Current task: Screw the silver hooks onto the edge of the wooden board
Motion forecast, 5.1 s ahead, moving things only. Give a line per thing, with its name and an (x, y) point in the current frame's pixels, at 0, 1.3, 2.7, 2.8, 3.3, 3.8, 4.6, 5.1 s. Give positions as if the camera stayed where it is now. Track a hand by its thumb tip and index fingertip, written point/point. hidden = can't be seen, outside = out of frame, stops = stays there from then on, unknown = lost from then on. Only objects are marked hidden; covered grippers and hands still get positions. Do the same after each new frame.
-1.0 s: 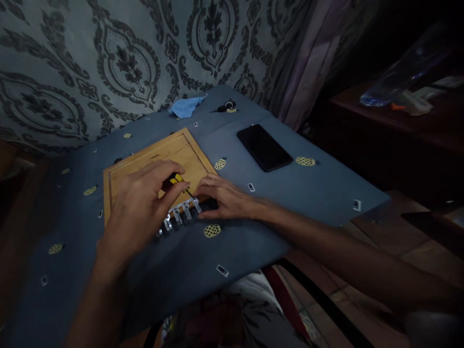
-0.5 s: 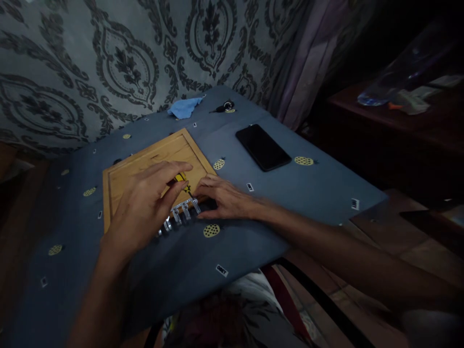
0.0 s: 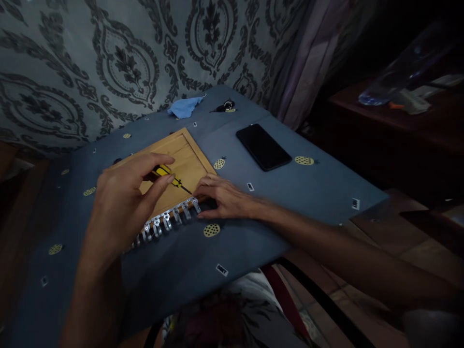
yellow and black screwdriver: (171, 179) (177, 184) (181, 178) (181, 179) (174, 181) (178, 181) (182, 182) (197, 187)
left hand: (173, 174)/(176, 164) (183, 175)/(187, 172) (184, 174)/(185, 162) (182, 175)/(185, 161) (173, 176)/(171, 164) (177, 179)/(177, 168) (187, 180)/(186, 172) (195, 135)/(184, 179)

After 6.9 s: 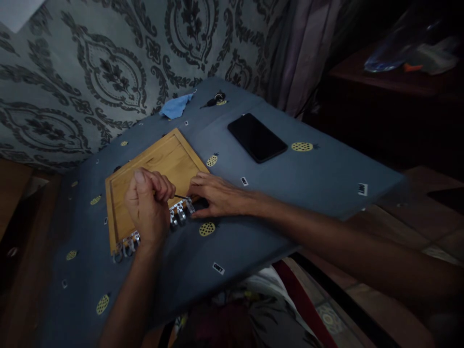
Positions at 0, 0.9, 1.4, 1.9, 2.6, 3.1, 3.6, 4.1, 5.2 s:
yellow and black screwdriver: (170, 193) (167, 185) (164, 184) (162, 187) (164, 185) (157, 190) (160, 191) (161, 192) (158, 196)
left hand: (144, 162)/(157, 192) (164, 172)/(161, 183) (171, 182)/(168, 180) (170, 182)/(169, 173) (169, 184)/(164, 168) (160, 187)/(149, 171) (162, 189)/(154, 175) (160, 172)/(168, 180) (130, 165)/(150, 188)

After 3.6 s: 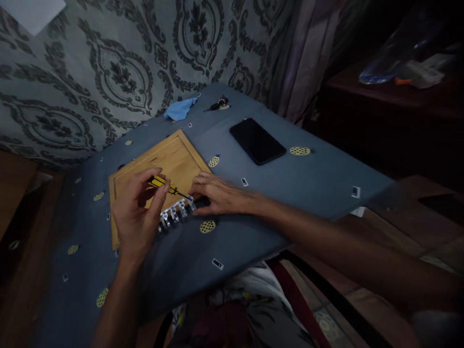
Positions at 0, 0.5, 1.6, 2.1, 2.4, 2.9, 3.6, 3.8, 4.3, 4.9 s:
left hand: (168, 184)/(162, 171) (169, 168)/(175, 176) (143, 159)/(158, 183) (153, 167)/(166, 188) (168, 168)/(182, 181) (179, 180)/(167, 161) (175, 179)/(175, 161) (176, 179)/(174, 163) (162, 182)/(157, 163) (168, 184)/(165, 170)

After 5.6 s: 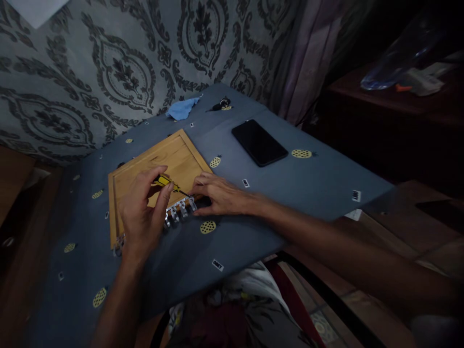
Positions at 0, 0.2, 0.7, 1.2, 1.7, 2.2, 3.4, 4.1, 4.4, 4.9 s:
yellow and black screwdriver: (170, 184) (170, 183) (173, 184) (169, 185) (167, 183) (174, 183) (180, 180) (178, 180) (186, 174) (182, 179)
left hand: (170, 184)/(168, 168) (170, 183)/(169, 167) (181, 181)/(176, 169) (175, 185)/(167, 170) (171, 185)/(163, 168) (184, 194)/(176, 188) (201, 213)/(191, 203) (201, 212)/(191, 202) (202, 213)/(191, 202) (193, 220)/(180, 207)
right hand: (192, 215)/(188, 197) (193, 215)/(189, 198) (193, 215)/(189, 200) (194, 215)/(187, 199) (186, 206)/(177, 183) (162, 186)/(154, 180) (165, 185)/(183, 178) (171, 190)/(180, 181) (172, 178)/(189, 173) (171, 183)/(187, 178)

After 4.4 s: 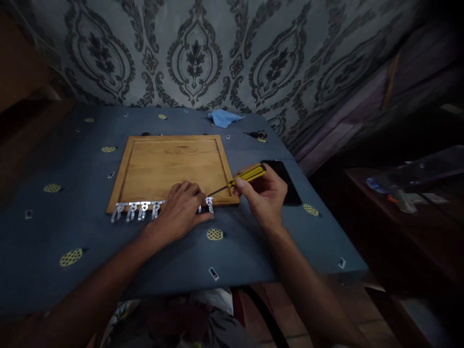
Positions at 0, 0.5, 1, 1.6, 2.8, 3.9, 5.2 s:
yellow and black screwdriver: (239, 180) (231, 182) (223, 185) (210, 181) (234, 181) stops
left hand: (212, 217)/(204, 202) (203, 220)/(193, 202) (203, 216)/(194, 203) (203, 218)/(196, 201) (212, 220)/(203, 201) (208, 218)/(199, 202) (205, 217)/(194, 202)
right hand: (228, 177)/(237, 179) (223, 181)/(230, 182) (215, 188)/(222, 186) (197, 184)/(213, 188) (226, 178)/(237, 188) (217, 181)/(233, 190) (219, 182)/(229, 187)

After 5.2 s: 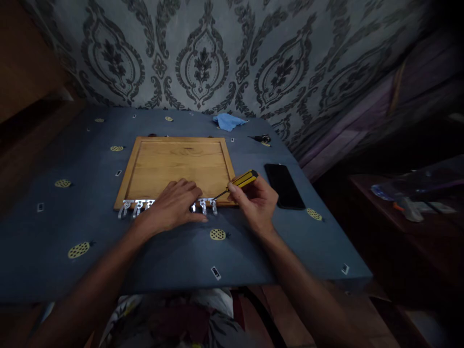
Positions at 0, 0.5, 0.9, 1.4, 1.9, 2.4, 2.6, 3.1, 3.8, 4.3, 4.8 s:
yellow and black screwdriver: (236, 184) (220, 180) (210, 183) (208, 185) (218, 180) (202, 185) (200, 186) (197, 186) (193, 182) (183, 178) (186, 179)
left hand: (209, 217)/(198, 202) (196, 218)/(187, 204) (195, 216)/(190, 202) (196, 214)/(193, 201) (194, 218)/(189, 201) (186, 218)/(180, 204) (185, 216)/(180, 204) (184, 214)/(181, 203) (197, 182)/(192, 186) (186, 178)/(182, 182) (188, 180)/(185, 183)
right hand: (225, 182)/(234, 188) (208, 178)/(217, 184) (201, 184)/(209, 190) (198, 185)/(209, 194) (208, 176)/(217, 184) (193, 184)/(198, 190) (190, 184)/(198, 191) (184, 183)/(200, 193) (189, 186)/(195, 191) (188, 195)/(180, 199) (189, 197)/(184, 199)

